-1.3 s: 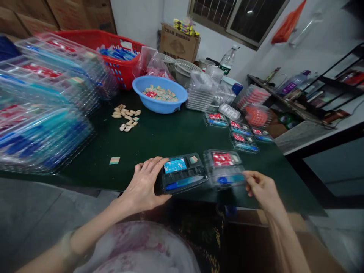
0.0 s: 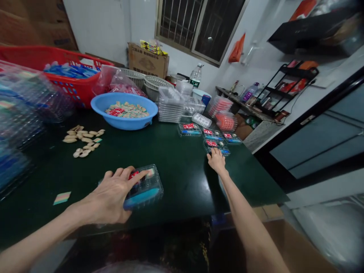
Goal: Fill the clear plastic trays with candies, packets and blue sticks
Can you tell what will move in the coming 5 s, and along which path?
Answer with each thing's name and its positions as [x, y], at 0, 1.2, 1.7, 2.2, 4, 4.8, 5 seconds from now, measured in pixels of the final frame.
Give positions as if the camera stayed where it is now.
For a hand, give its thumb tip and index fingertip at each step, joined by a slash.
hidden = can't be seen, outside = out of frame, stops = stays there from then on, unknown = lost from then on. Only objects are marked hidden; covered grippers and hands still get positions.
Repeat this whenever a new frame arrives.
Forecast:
filled clear tray with red packet: [138, 187] [173, 166] [115, 180] [121, 195] [111, 182] [189, 157] [189, 158]
filled clear tray with red packet: [189, 129] [189, 129] [189, 129] [176, 161] [179, 165] hidden hidden
left hand: [127, 206]/[148, 172] [170, 185]/[182, 155] [102, 201]/[126, 162] [112, 229]/[135, 174] [111, 197]/[125, 155] [186, 169]/[190, 145] [189, 174]/[191, 147]
right hand: [209, 154]/[210, 148] [199, 166]/[200, 159] [182, 139]/[183, 134] [180, 163]/[182, 154] [135, 181]/[132, 185] [210, 164]/[206, 163] [214, 157]/[210, 157]

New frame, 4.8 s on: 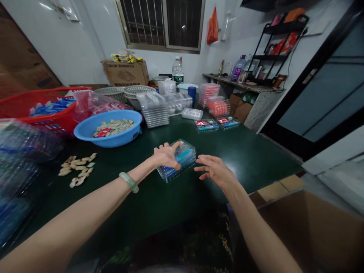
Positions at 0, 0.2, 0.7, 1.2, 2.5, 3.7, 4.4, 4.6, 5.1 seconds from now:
filled clear tray with red packet: [177, 158] [177, 158] [157, 164] [135, 164] [126, 173] [126, 173] hidden hidden hidden
filled clear tray with red packet: [206, 125] [206, 125] [204, 124] [198, 145] [185, 161] [220, 168] [126, 169] [131, 171] [131, 173]
filled clear tray with red packet: [227, 122] [227, 122] [227, 122] [227, 122] [220, 158] [225, 176] hidden hidden hidden
left hand: [181, 169]/[181, 143] [185, 173]/[183, 145] [154, 179]/[162, 150] [141, 168]/[141, 147] [186, 174]/[179, 152] [214, 186]/[220, 157] [125, 184]/[124, 150] [131, 185]/[127, 153] [97, 176]/[96, 178]
right hand: [201, 158]/[199, 158] [207, 149]/[204, 149] [207, 130]/[208, 124] [202, 157]/[200, 147] [214, 182]/[214, 167] [237, 169]/[235, 164] [154, 153]/[155, 148] [151, 149]/[154, 148] [140, 158]/[144, 159]

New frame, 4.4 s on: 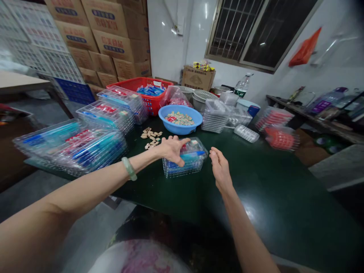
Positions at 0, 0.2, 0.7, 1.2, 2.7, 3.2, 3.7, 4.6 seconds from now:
filled clear tray with red packet: [185, 153] [184, 155] [182, 157] [185, 160] [182, 165] [181, 178] [188, 183] [175, 162]
left hand: [185, 165]/[190, 138] [189, 167]/[190, 141] [170, 148]/[163, 148] [175, 155]/[167, 155] [174, 161]/[172, 156] [169, 165]/[171, 160] [178, 163]/[185, 158] [170, 151]/[170, 142]
right hand: [213, 152]/[212, 148] [211, 147]/[208, 147] [197, 149]/[196, 152] [201, 153]/[201, 157] [202, 160]/[199, 159] [200, 154]/[202, 150] [190, 165]/[182, 161] [184, 156]/[185, 151]

